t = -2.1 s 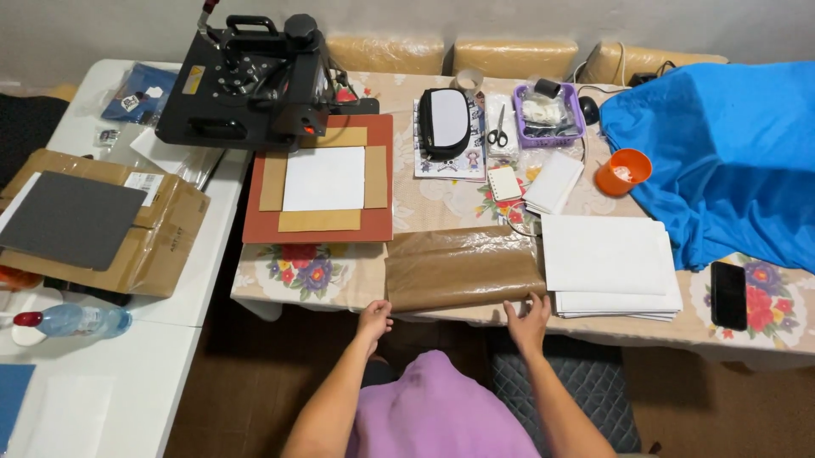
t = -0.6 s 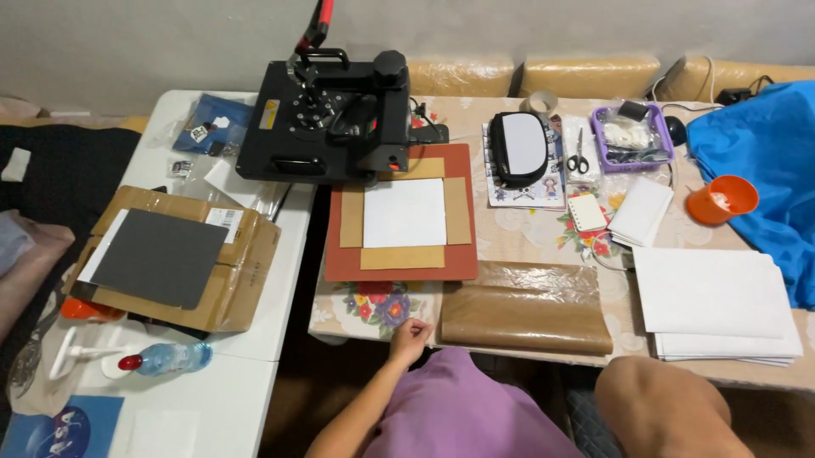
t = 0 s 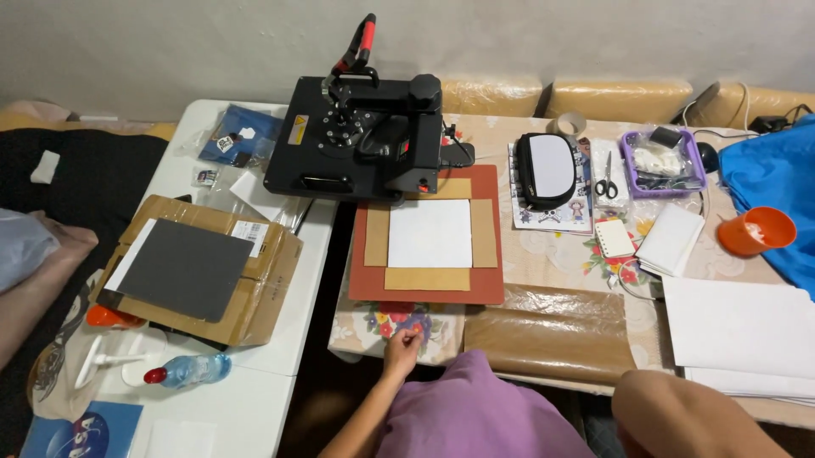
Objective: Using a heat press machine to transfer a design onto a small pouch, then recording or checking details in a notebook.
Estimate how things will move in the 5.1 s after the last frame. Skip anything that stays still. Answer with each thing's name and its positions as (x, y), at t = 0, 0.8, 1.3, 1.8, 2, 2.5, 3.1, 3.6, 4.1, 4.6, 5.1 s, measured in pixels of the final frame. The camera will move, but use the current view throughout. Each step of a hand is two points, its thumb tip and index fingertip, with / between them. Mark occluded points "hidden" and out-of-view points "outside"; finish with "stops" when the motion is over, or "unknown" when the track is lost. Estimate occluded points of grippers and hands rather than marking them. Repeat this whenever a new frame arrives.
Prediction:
tan cardboard strip: (428, 279) (428, 279) (419, 286) (462, 301) (473, 293) (489, 339) (475, 337) (489, 234) (483, 245) (493, 266) (484, 312)
tan cardboard strip: (484, 233) (484, 233) (484, 233) (484, 233) (484, 233) (484, 233) (484, 233) (484, 233) (472, 242) (478, 256) (474, 300)
left hand: (423, 332)/(419, 332) (393, 291)/(389, 300) (382, 285)/(375, 296) (430, 320)/(427, 336) (465, 317)/(461, 328) (476, 331)/(437, 325) (468, 340)/(458, 350) (476, 302)/(467, 303) (481, 282)/(482, 289) (478, 299)/(485, 308) (454, 329)/(443, 330)
right hand: (523, 352)/(510, 342) (461, 296)/(467, 292) (456, 305)/(463, 295) (497, 290)/(501, 281) (509, 257)/(506, 248) (491, 308)/(500, 302) (502, 348)/(493, 342) (495, 249)/(503, 234) (477, 231)/(489, 196) (499, 244)/(501, 227) (506, 298)/(513, 290)

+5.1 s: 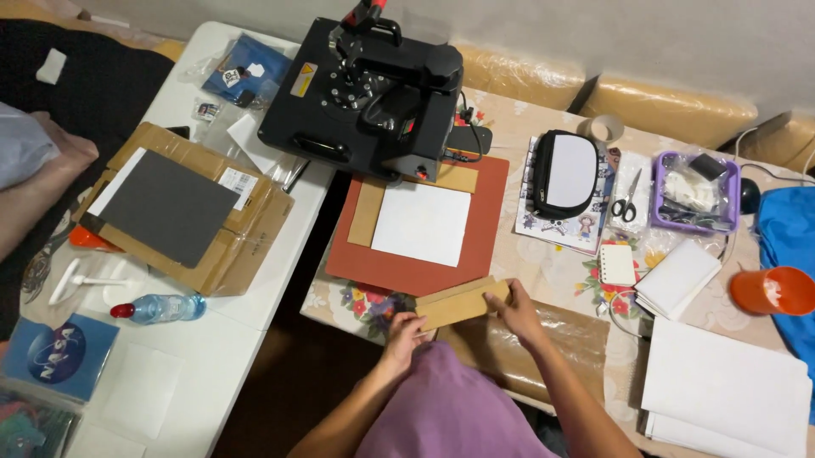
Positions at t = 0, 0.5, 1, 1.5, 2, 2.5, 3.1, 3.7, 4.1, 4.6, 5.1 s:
tan cardboard strip: (461, 305) (389, 308) (387, 298) (387, 298) (387, 298) (387, 298) (387, 298) hidden hidden hidden hidden
tan cardboard strip: (365, 214) (365, 214) (365, 214) (365, 214) (358, 204) (355, 211) (327, 248) (370, 299) hidden hidden hidden
tan cardboard strip: (450, 178) (450, 178) (450, 178) (450, 178) (448, 172) (452, 174) (487, 191) (424, 324) (378, 300) stops
white square sheet: (422, 223) (422, 223) (422, 223) (422, 223) (422, 223) (422, 223) (422, 223) (422, 223) (422, 223) (418, 221) (406, 258)
left hand: (427, 315)/(418, 313) (355, 301)/(348, 295) (325, 270)/(318, 263) (363, 238)/(344, 225) (365, 233)/(338, 221) (348, 232)/(337, 228) (313, 273)/(311, 271) (348, 289)/(348, 290) (335, 290)/(335, 285) (369, 220)/(368, 227) (369, 251)/(361, 261)
right hand: (485, 298)/(494, 290) (415, 319)/(427, 307) (422, 299)/(431, 296) (473, 199)/(481, 184) (465, 190)/(464, 167) (463, 194)/(469, 164) (523, 221)/(524, 218) (468, 347)/(472, 348) (432, 320)/(437, 315) (459, 234)/(463, 239) (437, 273)/(444, 279)

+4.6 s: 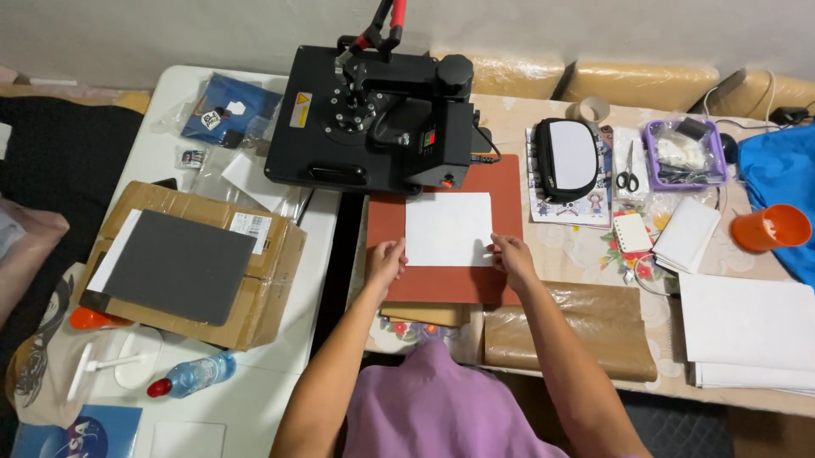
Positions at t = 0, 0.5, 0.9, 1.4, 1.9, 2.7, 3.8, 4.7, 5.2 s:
white square sheet: (448, 229) (446, 267) (438, 302) (360, 375) outside outside outside outside outside
white square sheet: (189, 441) (189, 441) (189, 441) (189, 441) (189, 441) (189, 441) (188, 453) (172, 411) (164, 438)
left hand: (405, 237)/(400, 244) (407, 267)/(398, 279) (401, 311)/(390, 319) (339, 404)/(338, 390) outside outside outside outside outside
right hand: (491, 234)/(493, 238) (482, 275)/(488, 280) (463, 299)/(470, 284) (383, 363)/(381, 332) outside outside outside/(187, 415) (170, 381)/(169, 371) (183, 428)/(178, 397)

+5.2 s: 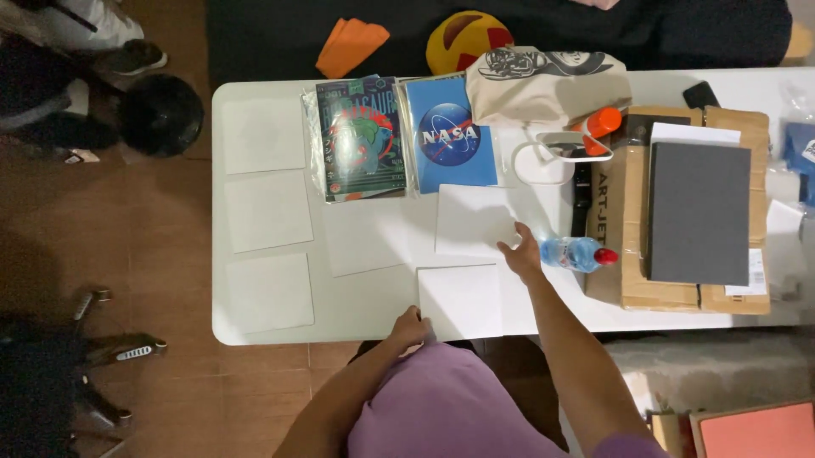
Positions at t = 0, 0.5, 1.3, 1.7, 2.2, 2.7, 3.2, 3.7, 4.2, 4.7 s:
white square sheet: (365, 238) (365, 238) (384, 237) (456, 223) (457, 224) (457, 224) (457, 224) hidden hidden hidden
white square sheet: (269, 210) (269, 210) (269, 210) (269, 210) (269, 210) (269, 210) (280, 217) (420, 209) (452, 220) (452, 220)
left hand: (427, 319)/(423, 319) (354, 256)/(324, 255) (365, 245)/(361, 249) (411, 243)/(397, 236) (262, 283)/(251, 283) (238, 220)/(214, 232) (249, 223)/(246, 226) (383, 236)/(373, 226) (384, 276)/(371, 270) (309, 249)/(302, 249)
right hand: (498, 243)/(517, 224) (478, 240)/(493, 213) (403, 244)/(422, 235) (479, 240)/(503, 225) (385, 284)/(390, 269) (302, 243)/(320, 228) (302, 231)/(315, 229) (463, 229)/(474, 223) (460, 252)/(473, 245) (373, 243)/(379, 234)

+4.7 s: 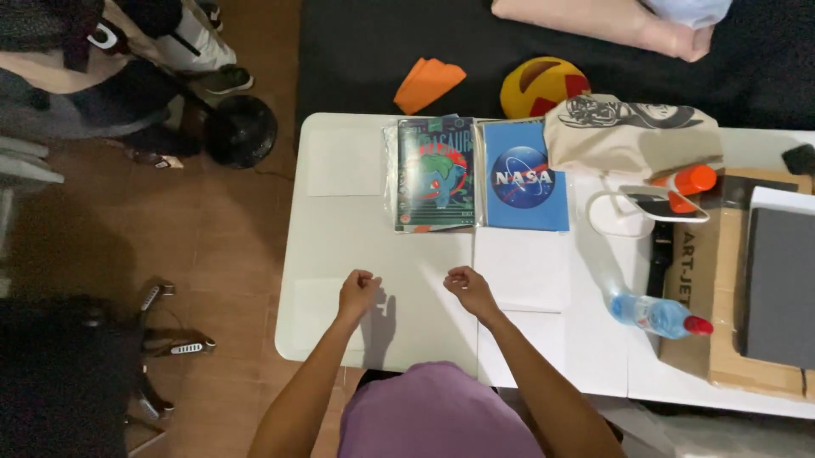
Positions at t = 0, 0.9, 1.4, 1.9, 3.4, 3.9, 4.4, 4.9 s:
white square sheet: (345, 162) (344, 174) (355, 207) (516, 254) (512, 263) hidden hidden hidden
white square sheet: (326, 314) (326, 314) (326, 314) (326, 314) (360, 315) (521, 266) (573, 266) (573, 266)
left hand: (380, 280)/(372, 279) (317, 179)/(305, 188) (353, 220)/(351, 216) (477, 278)/(460, 272) (342, 322)/(339, 305) (482, 284)/(477, 272) (483, 285)/(452, 273) (538, 269)/(509, 262)
right hand: (444, 282)/(449, 273) (361, 178)/(386, 180) (405, 224)/(400, 227) (550, 287)/(568, 282) (380, 321)/(395, 314) (562, 293)/(576, 282) (556, 360)/(579, 351) (592, 386)/(611, 382)

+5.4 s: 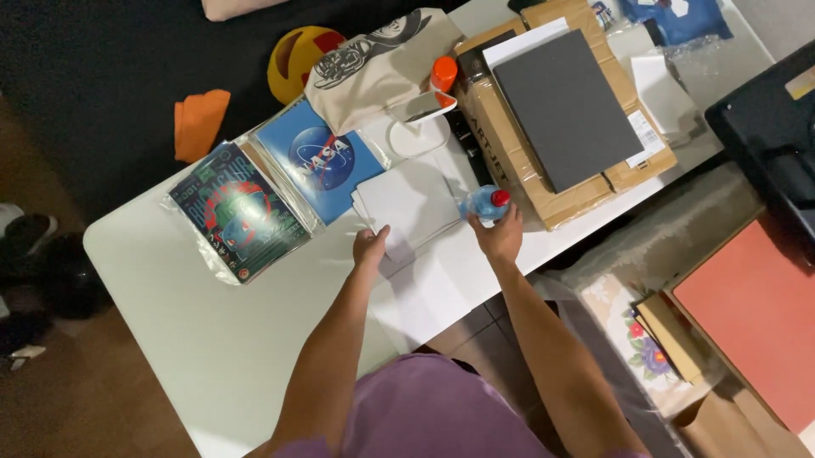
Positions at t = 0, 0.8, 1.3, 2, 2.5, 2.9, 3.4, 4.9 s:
white square sheet: (430, 290) (430, 290) (418, 300) (451, 278) (481, 294) hidden hidden hidden
clear blue bottle with red cap: (486, 204) (517, 225) (515, 228) (515, 228) (515, 228) (515, 228) hidden hidden
left hand: (394, 224)/(375, 232) (395, 241)/(375, 239) (392, 321)/(371, 322) (423, 290)/(409, 295) (566, 369)/(564, 347) (652, 401)/(654, 390) (744, 453)/(740, 442) outside
right hand: (470, 218)/(505, 202) (494, 241)/(539, 237) (481, 408)/(502, 405) (545, 457)/(549, 457) outside outside outside outside

